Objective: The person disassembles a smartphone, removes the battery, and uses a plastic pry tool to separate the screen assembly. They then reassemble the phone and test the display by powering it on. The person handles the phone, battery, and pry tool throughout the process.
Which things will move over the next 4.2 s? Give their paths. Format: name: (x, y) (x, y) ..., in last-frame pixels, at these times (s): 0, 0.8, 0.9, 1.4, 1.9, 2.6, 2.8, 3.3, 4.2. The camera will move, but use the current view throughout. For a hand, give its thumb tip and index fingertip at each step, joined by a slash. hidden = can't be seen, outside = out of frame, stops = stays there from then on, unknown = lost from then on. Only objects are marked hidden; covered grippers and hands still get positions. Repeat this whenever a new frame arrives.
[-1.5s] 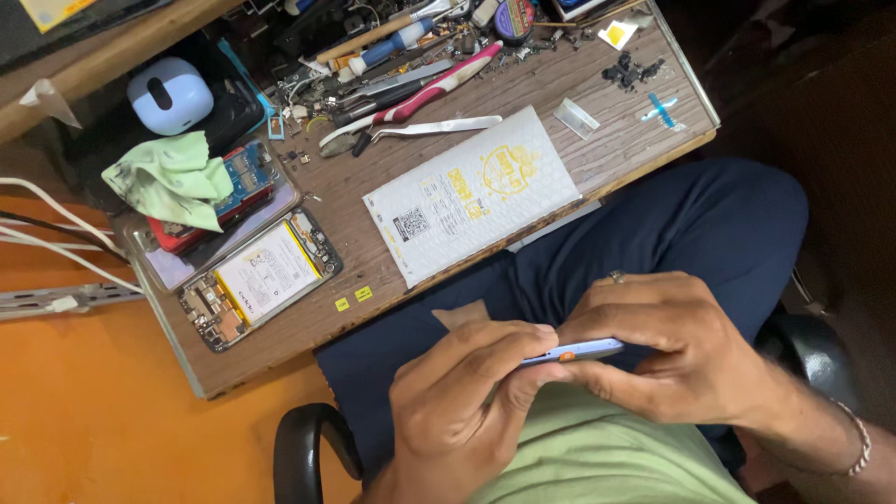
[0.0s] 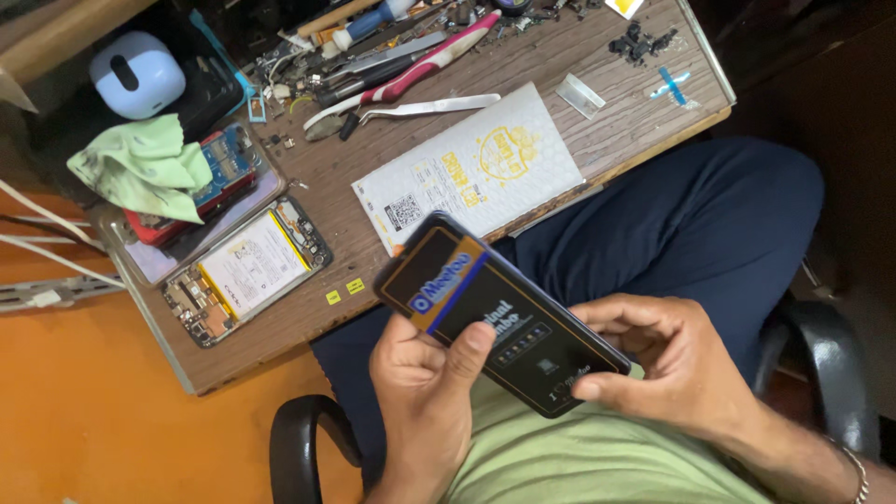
blue smartphone with open back and orange flex cable: (501, 316) (487, 320) (492, 320) (489, 308) (500, 302) (493, 310) (472, 327) (443, 200) (441, 213)
left hand: (481, 328)/(468, 299) (480, 335)/(448, 292) (490, 334)/(463, 294) (493, 332)/(462, 282) (490, 318)/(480, 296) (483, 338)/(467, 286) (485, 340)/(454, 283) (394, 308)/(362, 273) (454, 255)/(393, 178)
right hand: (583, 388)/(567, 326) (571, 358)/(579, 277) (562, 335)/(566, 272) (560, 311)/(556, 276) (565, 292)/(566, 253) (542, 325)/(527, 281) (536, 336)/(519, 287) (499, 214)/(457, 212) (508, 209)/(442, 219)

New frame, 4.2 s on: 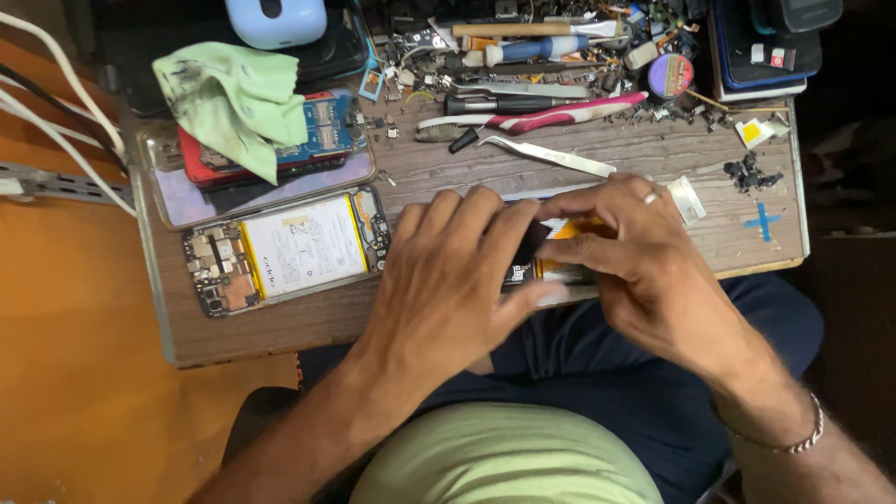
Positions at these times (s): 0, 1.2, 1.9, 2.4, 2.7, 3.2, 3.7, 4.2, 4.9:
blue smartphone with open back and orange flex cable: (549, 249) (534, 248) (538, 254) (588, 236) (576, 234) (566, 229) (562, 224) (574, 227) (561, 239)
pink and white toothbrush: (536, 119) (536, 119) (536, 119) (536, 119) (536, 119) (504, 118) stops
curved silver tweezers: (550, 154) (550, 154) (550, 154) (550, 154) (550, 154) (558, 144) (572, 151) stops
left hand: (551, 296)/(529, 200) (483, 258)/(505, 203) (486, 272)/(507, 204) (512, 257)/(533, 188) (507, 256)/(531, 188) (505, 255)/(529, 186) (499, 251)/(524, 182) (508, 257)/(530, 185) (500, 265)/(525, 188)
right hand: (604, 268)/(541, 255) (623, 215)/(572, 227) (568, 270)/(544, 260) (734, 226)/(721, 192) (650, 113)/(641, 80) (607, 131)/(587, 101) (799, 125)/(808, 115) (749, 114)/(752, 89) (677, 90)/(682, 79)

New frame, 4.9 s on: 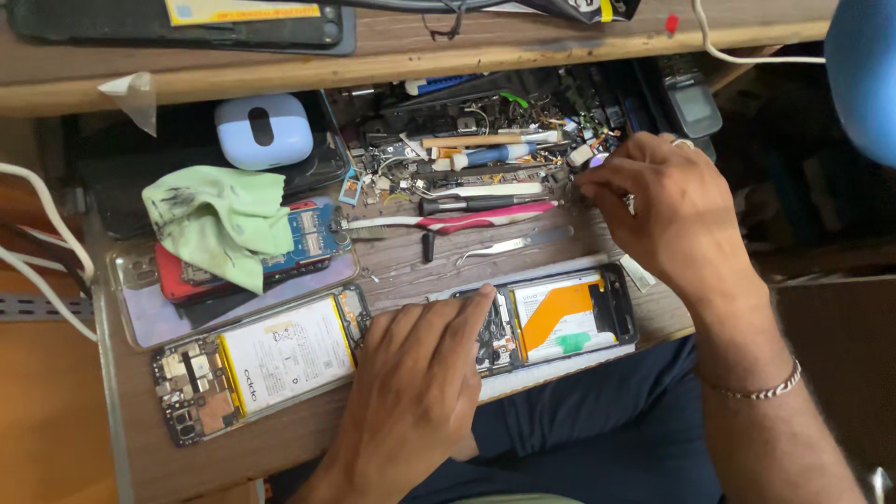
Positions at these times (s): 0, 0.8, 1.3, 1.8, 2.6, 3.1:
blue smartphone with open back and orange flex cable: (521, 325) (508, 327) (512, 327) (511, 329) (510, 329) (499, 330)
small thin pry tool: hidden hidden hidden hidden (553, 192) (596, 216)
left hand: (469, 356)/(482, 283) (461, 357)/(473, 287) (462, 360)/(472, 285) (460, 362)/(471, 288) (461, 359)/(471, 287) (454, 364)/(460, 284)
right hand: (586, 186)/(588, 177) (575, 182)/(580, 171) (569, 187)/(571, 174) (582, 187)/(578, 179) (560, 191)/(574, 175) (596, 226)/(612, 218)

